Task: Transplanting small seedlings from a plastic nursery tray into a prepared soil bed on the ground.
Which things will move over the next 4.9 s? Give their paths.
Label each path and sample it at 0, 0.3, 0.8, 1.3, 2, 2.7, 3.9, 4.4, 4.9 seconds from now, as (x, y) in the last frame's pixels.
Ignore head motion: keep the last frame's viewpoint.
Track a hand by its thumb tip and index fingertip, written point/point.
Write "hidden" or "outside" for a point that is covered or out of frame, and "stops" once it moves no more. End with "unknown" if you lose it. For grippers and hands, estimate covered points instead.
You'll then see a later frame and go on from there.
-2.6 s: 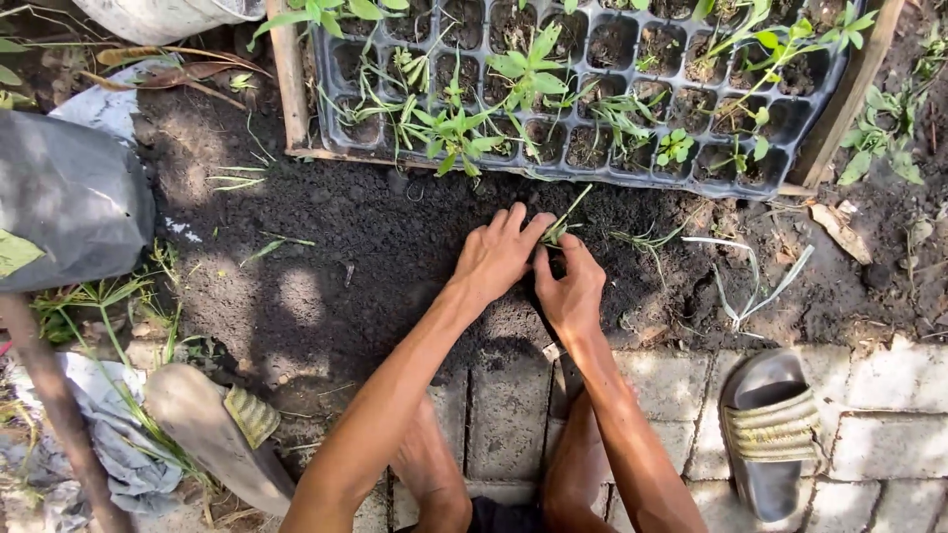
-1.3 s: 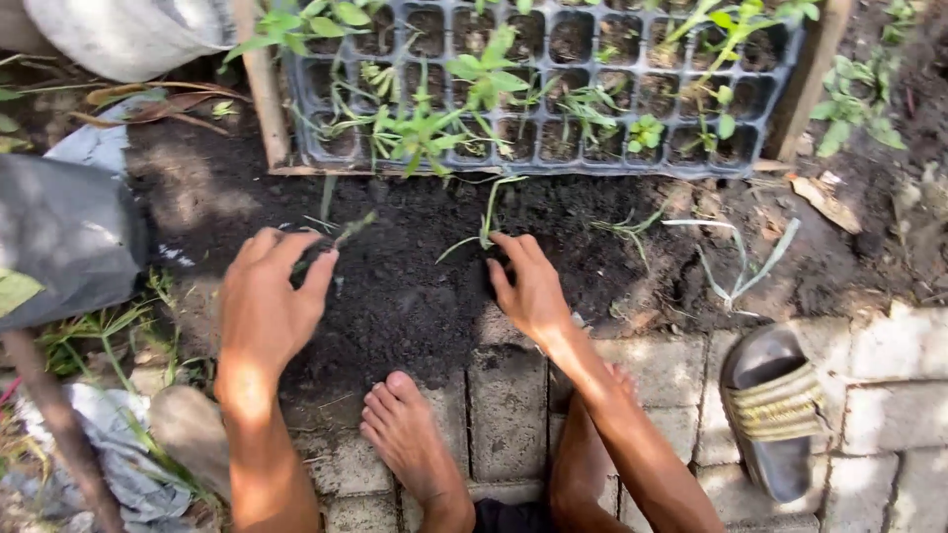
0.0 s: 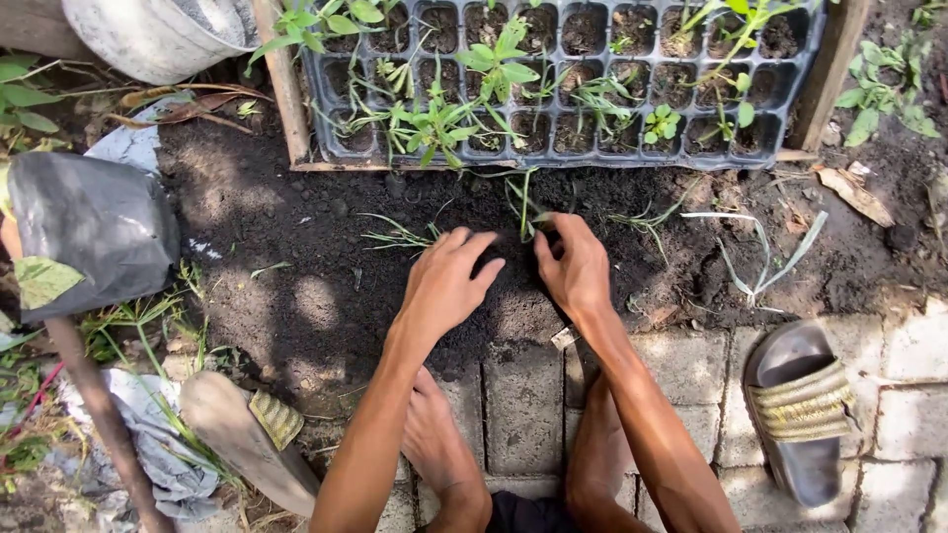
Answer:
thin grass-like seedling: (412, 237) (426, 242) (448, 223) (458, 225) (463, 232) (462, 233) (475, 230) (482, 245) (486, 239)
thin grass-like seedling: (388, 232) (375, 219) (375, 219) (375, 219) (400, 207) (389, 222) (297, 162) stops
left hand: (491, 266)/(488, 245) (402, 270)/(396, 265) (349, 229)/(313, 212) (402, 259)/(386, 231) (429, 251)/(434, 242) (406, 270)/(412, 262) (453, 216)/(456, 189) (471, 181)/(510, 178) (465, 276)/(454, 247)
right hand: (533, 238)/(538, 218) (478, 274)/(474, 250) (471, 234)/(463, 224) (474, 241)/(473, 236) (475, 244)/(474, 238) (475, 246)/(473, 240) (474, 247)/(477, 231) (482, 256)/(482, 240) (482, 269)/(492, 229)

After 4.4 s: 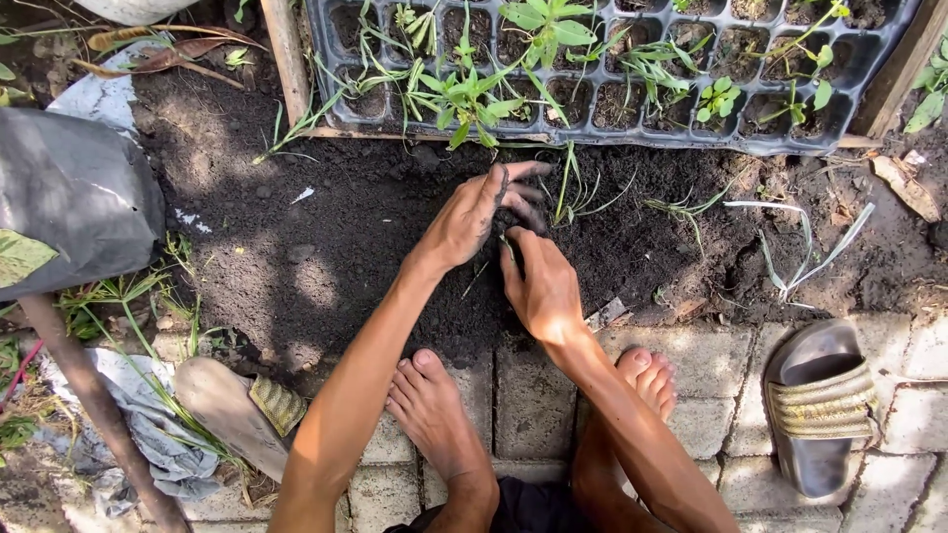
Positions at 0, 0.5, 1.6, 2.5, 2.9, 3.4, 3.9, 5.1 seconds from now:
thin grass-like seedling: (502, 241) (506, 232) (501, 240) (447, 234) (430, 234) (433, 234) (443, 227) hidden
branching yellow-green weed: (126, 293) (126, 293) (126, 293) (182, 285) (223, 266) stops
left hand: (499, 176)/(541, 168) (479, 271)/(468, 237) (466, 275)/(469, 252) (286, 238)/(265, 228) (373, 224)/(373, 203) (423, 310)/(376, 206) (438, 325)/(383, 221) (437, 202)/(402, 169)
right hand: (500, 253)/(502, 235) (499, 264)/(513, 221) (476, 268)/(469, 244) (446, 238)/(433, 220) (452, 242)/(435, 212) (460, 251)/(441, 215) (429, 342)/(431, 236) (417, 245)/(441, 172)

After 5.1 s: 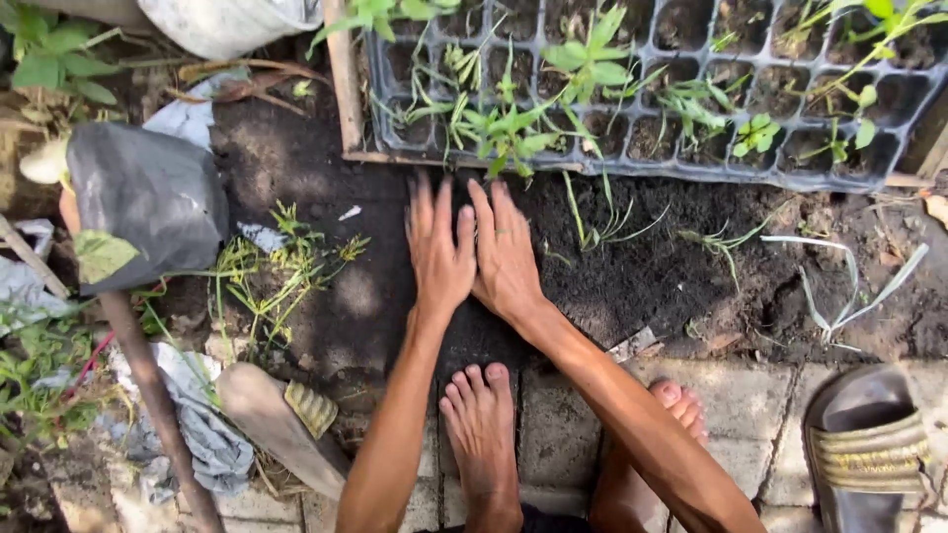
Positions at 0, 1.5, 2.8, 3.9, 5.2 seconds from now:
thin grass-like seedling: hidden (479, 233) (459, 241) (377, 177) (377, 177)
left hand: (469, 212)/(437, 179) (466, 242)/(466, 213) (452, 283)/(442, 253) (452, 273)/(442, 247) (521, 303)/(509, 264)
right hand: (448, 253)/(474, 183) (477, 229)/(474, 200) (468, 242)/(458, 225) (405, 238)/(394, 209) (531, 248)/(531, 237)

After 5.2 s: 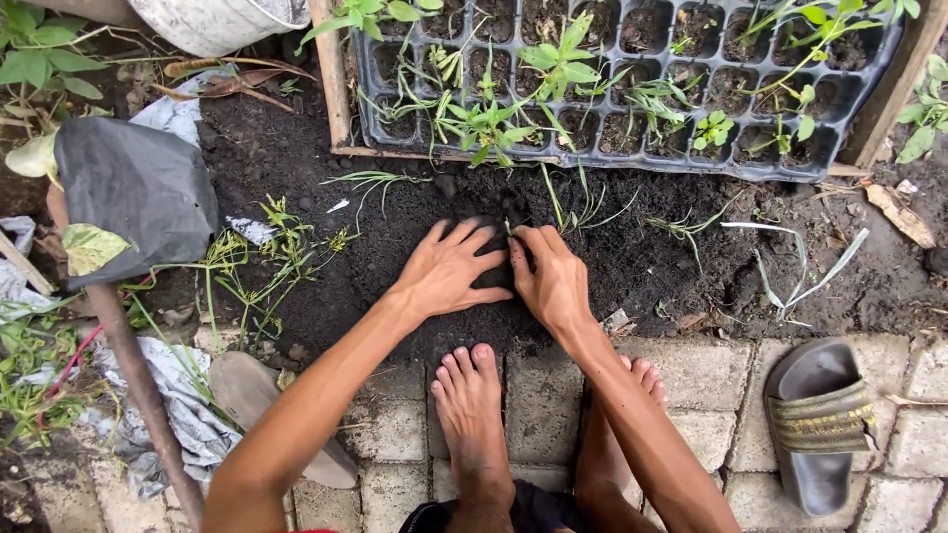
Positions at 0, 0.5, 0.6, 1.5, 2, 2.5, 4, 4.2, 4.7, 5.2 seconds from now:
green onion seedling with thick stalk: (575, 209) (575, 209) (575, 209) (560, 210) (556, 203) (533, 186) (355, 181) stops
small thin green seedling: (687, 231) (687, 231) (687, 231) (687, 231) (687, 231) (687, 231) (652, 209) (647, 205) (742, 212) (676, 202)
left hand: (504, 297)/(491, 262) (499, 288)/(491, 256) (486, 283)/(477, 258) (512, 291)/(520, 265) (522, 294)/(510, 263) (511, 279)/(507, 254) (614, 265)/(614, 229) (598, 258)/(596, 228) (643, 276)/(651, 235) (531, 271)/(519, 257)
right hand: (510, 243)/(510, 233) (510, 206)/(512, 196) (472, 195)/(471, 181) (551, 236)/(550, 234) (548, 227)/(550, 227) (525, 219)/(518, 215) (631, 209)/(634, 198) (621, 203)/(622, 193) (707, 213)/(701, 207) (642, 216)/(638, 211)

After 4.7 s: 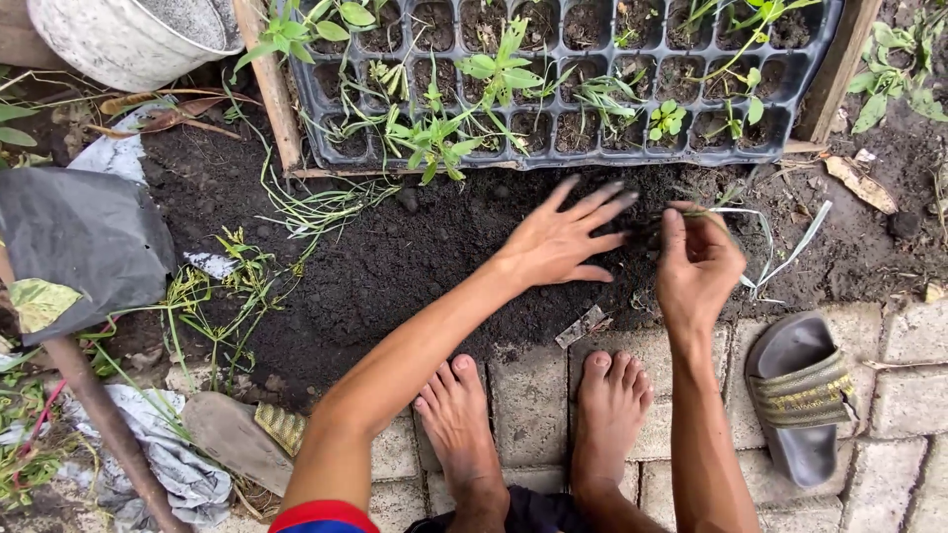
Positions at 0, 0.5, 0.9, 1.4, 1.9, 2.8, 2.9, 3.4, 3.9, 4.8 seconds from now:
small thin green seedling: (705, 212) (634, 210) (513, 207) (631, 221) (572, 220) (578, 209) (578, 207) (598, 235) (593, 236) (589, 233)
left hand: (611, 283)/(619, 238) (500, 283)/(488, 268) (417, 300)/(409, 279) (407, 300)/(389, 257) (505, 268)/(500, 240) (568, 282)/(548, 238) (569, 286)/(542, 238) (560, 245)/(549, 199) (571, 255)/(586, 218) (431, 259)/(429, 253)
right hand: (669, 215)/(663, 210) (600, 226)/(597, 221) (516, 233)/(506, 220) (604, 229)/(602, 234) (559, 235)/(561, 229) (568, 226)/(580, 213) (564, 220)/(581, 210) (584, 240)/(588, 225) (582, 241)/(585, 229) (577, 238)/(580, 229)

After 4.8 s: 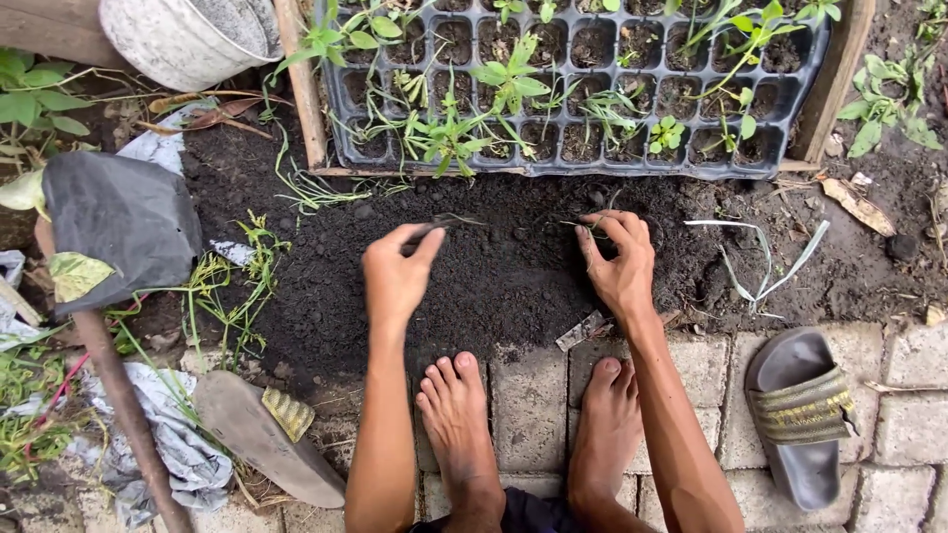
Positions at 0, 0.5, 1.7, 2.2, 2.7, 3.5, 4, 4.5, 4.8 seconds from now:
green onion seedling with thick stalk: (314, 191) (314, 191) (314, 191) (314, 191) (314, 191) (314, 191) (334, 186) (464, 241) (472, 236)
thin grass-like seedling: (341, 194) (341, 194) (335, 190) (527, 229) (551, 226) (563, 234) (564, 224) stops
left hand: (442, 236)/(440, 232) (478, 269)/(479, 263) (396, 276)/(352, 256) (377, 284)/(354, 261) (524, 250)/(507, 205) (542, 268)/(541, 211) (419, 301)/(346, 263) (422, 277)/(398, 248) (425, 276)/(404, 246)
right hand: (578, 229)/(581, 220) (508, 273)/(497, 239) (384, 203)/(372, 189) (535, 241)/(535, 229) (548, 233)/(549, 220) (548, 240)/(552, 213) (394, 199)/(371, 181) (490, 244)/(485, 234) (497, 248)/(495, 236)

